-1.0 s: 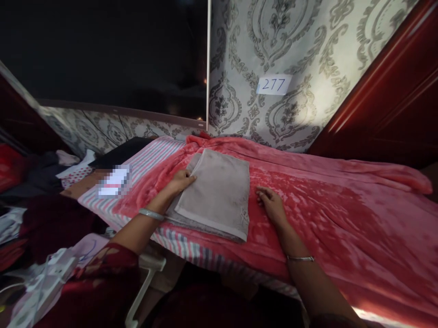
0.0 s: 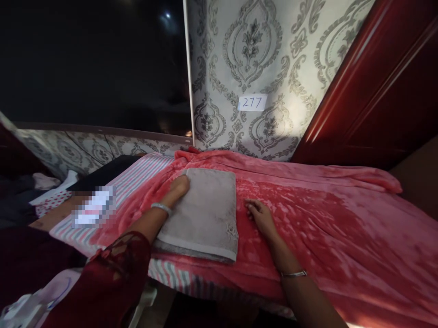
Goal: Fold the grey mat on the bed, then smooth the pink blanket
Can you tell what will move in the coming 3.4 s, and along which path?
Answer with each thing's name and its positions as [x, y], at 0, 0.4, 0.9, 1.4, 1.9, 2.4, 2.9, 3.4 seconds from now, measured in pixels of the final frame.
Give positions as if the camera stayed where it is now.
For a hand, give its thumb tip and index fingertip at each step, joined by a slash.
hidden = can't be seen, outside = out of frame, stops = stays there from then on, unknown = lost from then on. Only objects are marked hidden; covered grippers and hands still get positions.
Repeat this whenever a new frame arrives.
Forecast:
left hand: [188, 179]/[186, 181] [192, 175]/[188, 169] [205, 183]/[200, 173] [194, 216]/[198, 198] [191, 226]/[198, 208] [176, 229]/[176, 232] [166, 224]/[164, 212] [162, 220]/[157, 205]
right hand: [247, 204]/[244, 200] [247, 204]/[244, 200] [248, 205]/[245, 201] [214, 224]/[213, 202] [212, 241]/[207, 222] [193, 256]/[187, 237] [184, 267]/[181, 237] [173, 259]/[172, 222]

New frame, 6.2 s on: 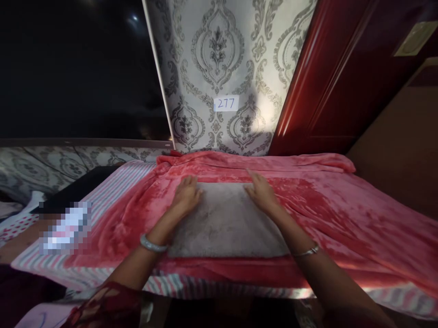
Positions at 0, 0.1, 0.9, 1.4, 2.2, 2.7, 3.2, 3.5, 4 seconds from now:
left hand: [201, 192]/[197, 178] [210, 195]/[206, 181] [215, 206]/[210, 191] [212, 232]/[209, 212] [212, 237]/[209, 214] [200, 212]/[201, 198] [198, 201]/[197, 190] [201, 201]/[198, 190] [203, 202]/[199, 190]
right hand: [246, 186]/[244, 170] [229, 187]/[226, 172] [249, 198]/[250, 189] [213, 224]/[211, 208] [228, 206]/[225, 191] [202, 201]/[199, 190] [222, 193]/[223, 186] [248, 193]/[248, 186] [250, 192]/[250, 185]

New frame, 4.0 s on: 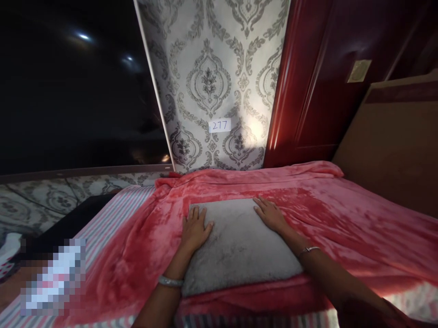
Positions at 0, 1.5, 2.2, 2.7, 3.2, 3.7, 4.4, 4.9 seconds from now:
left hand: [210, 223]/[204, 210] [222, 245]/[218, 226] [220, 244]/[218, 226] [221, 245]/[219, 226] [222, 247]/[219, 227] [225, 247]/[220, 226] [204, 216]/[203, 206] [204, 214]/[202, 205]
right hand: [255, 207]/[253, 200] [265, 240]/[263, 223] [268, 241]/[265, 223] [231, 224]/[229, 208] [252, 217]/[253, 205] [254, 218]/[255, 206] [213, 235]/[214, 217] [260, 223]/[260, 210]

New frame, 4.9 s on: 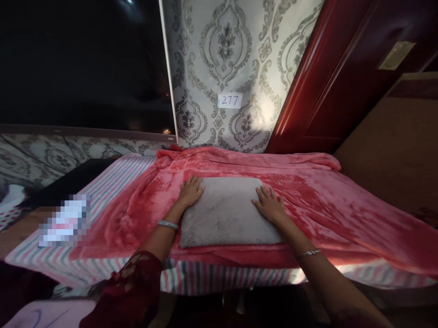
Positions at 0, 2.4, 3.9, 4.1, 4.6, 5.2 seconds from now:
grey mat: [229, 210] [231, 200] [231, 195] [231, 195] [235, 197] [238, 200]
left hand: [202, 186]/[201, 179] [201, 181]/[196, 176] [213, 204]/[213, 191] [213, 203]/[213, 190] [214, 203]/[214, 191] [194, 200]/[191, 189]
right hand: [253, 199]/[255, 189] [268, 196]/[271, 190] [225, 211]/[229, 196] [254, 213]/[259, 200] [275, 217]/[276, 204] [271, 219]/[275, 204]

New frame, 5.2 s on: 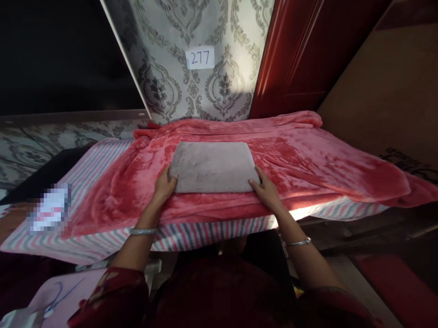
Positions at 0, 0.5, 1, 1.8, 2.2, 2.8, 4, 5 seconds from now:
pink blanket: [268, 164] [267, 165] [267, 165] [261, 161] [263, 163] [250, 169] [252, 164] [238, 141]
left hand: [175, 175]/[172, 166] [186, 209]/[192, 204] [178, 205]/[181, 209] [165, 213]/[181, 208] [163, 227]/[181, 221] [120, 243]/[130, 219] [78, 208]/[78, 215] [137, 145]/[134, 147]
right hand: [249, 180]/[254, 167] [260, 202]/[258, 192] [266, 200]/[259, 198] [262, 201]/[251, 197] [275, 206]/[262, 205] [275, 197]/[272, 195] [261, 182]/[260, 183] unknown

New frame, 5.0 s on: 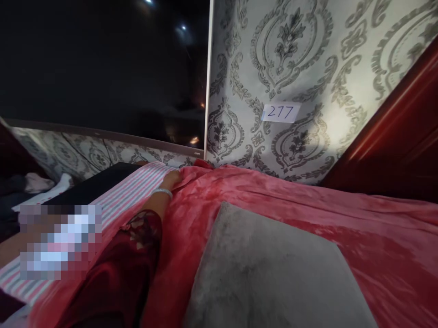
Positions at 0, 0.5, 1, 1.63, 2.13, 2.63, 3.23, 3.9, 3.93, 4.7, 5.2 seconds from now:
pink blanket: [346, 244] [340, 239] [384, 291] outside stops
left hand: [182, 175]/[179, 176] [173, 173]/[171, 171] [201, 194]/[204, 185] [217, 215]/[209, 228] [234, 227]/[227, 224] [218, 230]/[214, 221] [262, 244]/[256, 223] [239, 225]/[235, 214] [238, 225]/[234, 214] [229, 226]/[232, 212] [230, 227]/[233, 215]

